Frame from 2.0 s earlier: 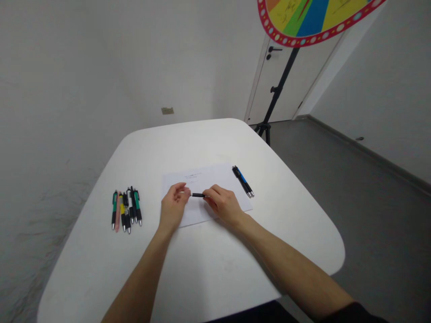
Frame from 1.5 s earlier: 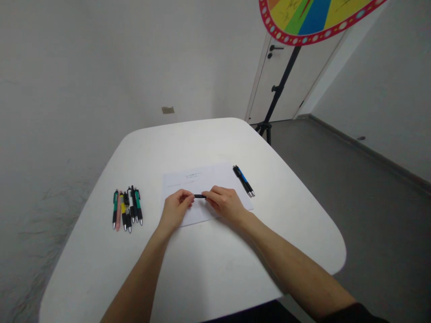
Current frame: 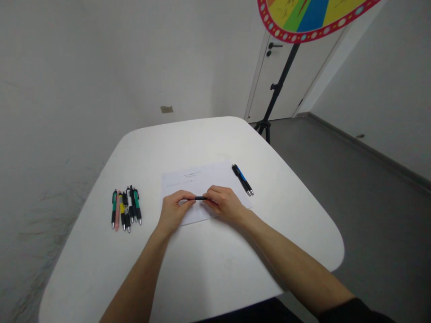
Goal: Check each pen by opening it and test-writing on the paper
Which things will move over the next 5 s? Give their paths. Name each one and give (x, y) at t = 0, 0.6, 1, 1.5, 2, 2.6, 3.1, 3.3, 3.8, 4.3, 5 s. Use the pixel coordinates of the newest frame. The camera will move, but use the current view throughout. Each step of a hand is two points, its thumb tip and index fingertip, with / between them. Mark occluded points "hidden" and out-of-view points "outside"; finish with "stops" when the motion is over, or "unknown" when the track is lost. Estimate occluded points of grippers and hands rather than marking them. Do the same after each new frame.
white pen with black grip: (209, 198) (208, 198) (208, 198) (207, 199) (208, 199) (208, 199) (204, 189) (210, 188) (230, 194) (231, 184) (247, 170)
left hand: (194, 200)/(195, 199) (188, 190)/(190, 203) (195, 199)/(194, 190) (195, 199)/(194, 191) (194, 197)/(195, 198) (192, 197)/(193, 203) (189, 194)/(190, 196) (197, 198)/(197, 200) (190, 193)/(191, 198) (193, 196)/(193, 199) (194, 201)/(194, 200)
right hand: (204, 200)/(203, 201) (204, 199)/(203, 200) (205, 199)/(204, 200) (204, 200)/(203, 201) (204, 201)/(203, 201) (204, 201)/(202, 201) (207, 188)/(211, 176) (216, 176)/(215, 173) (244, 165)/(243, 186) (238, 166)/(230, 168) (244, 169)/(244, 166)

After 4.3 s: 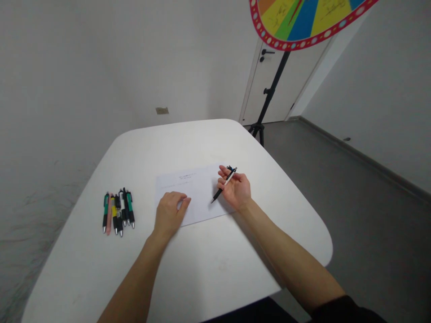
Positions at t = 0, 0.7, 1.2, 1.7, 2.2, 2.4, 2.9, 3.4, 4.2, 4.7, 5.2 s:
white pen with black grip: (224, 185) (240, 171) (235, 174) (236, 175) stops
green pen: (130, 208) (130, 208) (130, 208) (134, 203) (137, 198) (139, 194) (201, 193) (205, 193) stops
left hand: (188, 198)/(188, 200) (189, 203)/(189, 201) (189, 203)/(189, 201) (144, 197)/(133, 196) (136, 203)/(128, 204) (139, 196)/(134, 199) (192, 201)/(190, 198) (186, 203)/(188, 207) (181, 199)/(186, 210) (181, 199)/(187, 209) (185, 201)/(187, 204)
right hand: (232, 167)/(224, 169) (238, 170)/(238, 167) (236, 172)/(236, 170) (224, 176)/(224, 170) (214, 182)/(212, 177) (212, 183)/(210, 178) (201, 185)/(198, 191) (198, 192)/(203, 196) stops

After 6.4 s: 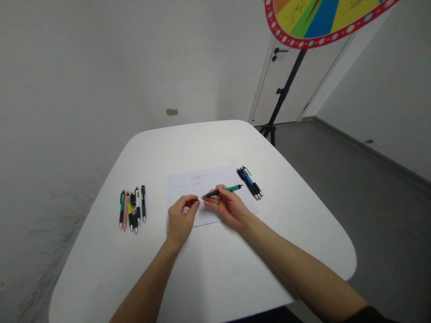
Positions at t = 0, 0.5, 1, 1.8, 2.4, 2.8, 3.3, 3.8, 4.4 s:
green pen: (223, 191) (224, 191) (224, 191) (225, 190) (230, 186) stops
thin ink refill: hidden hidden hidden (202, 198) (207, 191) (207, 191) (202, 196) (189, 189) (195, 197)
black rubber pen grip: (212, 194) (213, 192) (213, 194) (215, 192) (220, 188) stops
silver pen tip cone: (198, 199) (184, 195) (182, 199) hidden hidden hidden hidden (183, 201) (183, 201)
small metal spring: hidden hidden hidden (197, 199) (187, 194) (187, 196) (188, 198) stops
left hand: (197, 201)/(197, 199) (184, 198)/(185, 195) (185, 199)/(186, 193) (195, 200)/(198, 202) (184, 197)/(185, 199) (189, 202)/(187, 206) (191, 201)/(190, 198) (182, 197)/(182, 198) (192, 210)/(197, 212)

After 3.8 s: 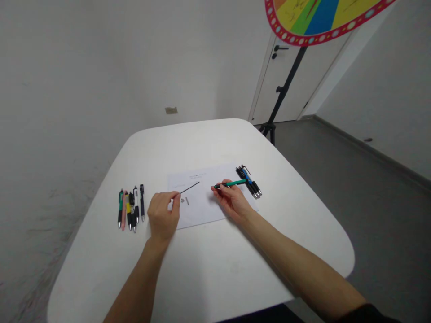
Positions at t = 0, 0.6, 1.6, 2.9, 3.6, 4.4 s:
green pen: (230, 184) (229, 185) (220, 192) (224, 185) (224, 184) (209, 189)
thin ink refill: (188, 188) (194, 196) (188, 194) stops
black rubber pen grip: (220, 187) (219, 188) (205, 201) (198, 196) (206, 198) hidden
left hand: (180, 196)/(181, 197) (191, 209)/(195, 211) (202, 205)/(204, 203) (200, 200)/(199, 205) (211, 209)/(208, 208) (196, 207)/(196, 208)
right hand: (217, 187)/(224, 184) (216, 187)/(222, 185) (210, 194)/(208, 196) (218, 182)/(221, 183) (218, 182)/(222, 183) (202, 194)/(202, 195)

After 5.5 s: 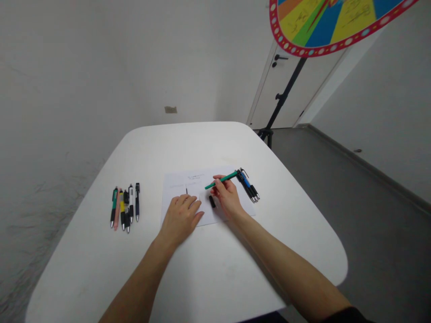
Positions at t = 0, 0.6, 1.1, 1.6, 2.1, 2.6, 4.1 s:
green pen: (222, 180) (221, 186) (215, 195) (215, 198) (215, 198) (216, 196) (219, 188)
black rubber pen grip: (212, 202) (212, 202) (212, 202) (212, 202) (212, 202) (212, 202) (203, 195)
left hand: (200, 211)/(202, 205) (196, 208)/(196, 207) (195, 207)/(195, 206) (166, 193)/(167, 193) (174, 197)/(171, 189) (184, 209)/(177, 193) (199, 199)/(201, 198)
right hand: (214, 179)/(215, 179) (214, 188)/(213, 183) (212, 198)/(210, 196) (229, 184)/(224, 182) (218, 192)/(214, 186) (215, 198)/(212, 198) (217, 186)/(222, 182)

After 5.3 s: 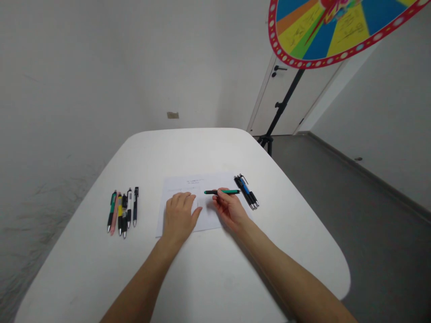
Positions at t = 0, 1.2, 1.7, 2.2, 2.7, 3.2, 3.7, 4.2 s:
green pen: (222, 192) (220, 193) (217, 197) (221, 193) (212, 201) (216, 197) (220, 195) (223, 192)
thin ink refill: (185, 204) (185, 204) (185, 204) (185, 204) (185, 204) (185, 204) (188, 202) (202, 206)
black rubber pen grip: (212, 192) (210, 195) (207, 200) (217, 192) (206, 204) (207, 199) (211, 197) (216, 193)
left hand: (199, 206)/(196, 198) (195, 199)/(197, 203) (198, 202)/(197, 206) (185, 198)/(186, 201) (202, 206)/(204, 206) (182, 200)/(183, 198) (191, 206)/(188, 208) (194, 211)/(193, 211)
right hand: (216, 191)/(221, 190) (214, 194)/(218, 193) (211, 198)/(214, 196) (217, 189)/(220, 191) (209, 198)/(209, 198) (211, 196)/(212, 194) (214, 193)/(216, 190) (218, 190)/(219, 187)

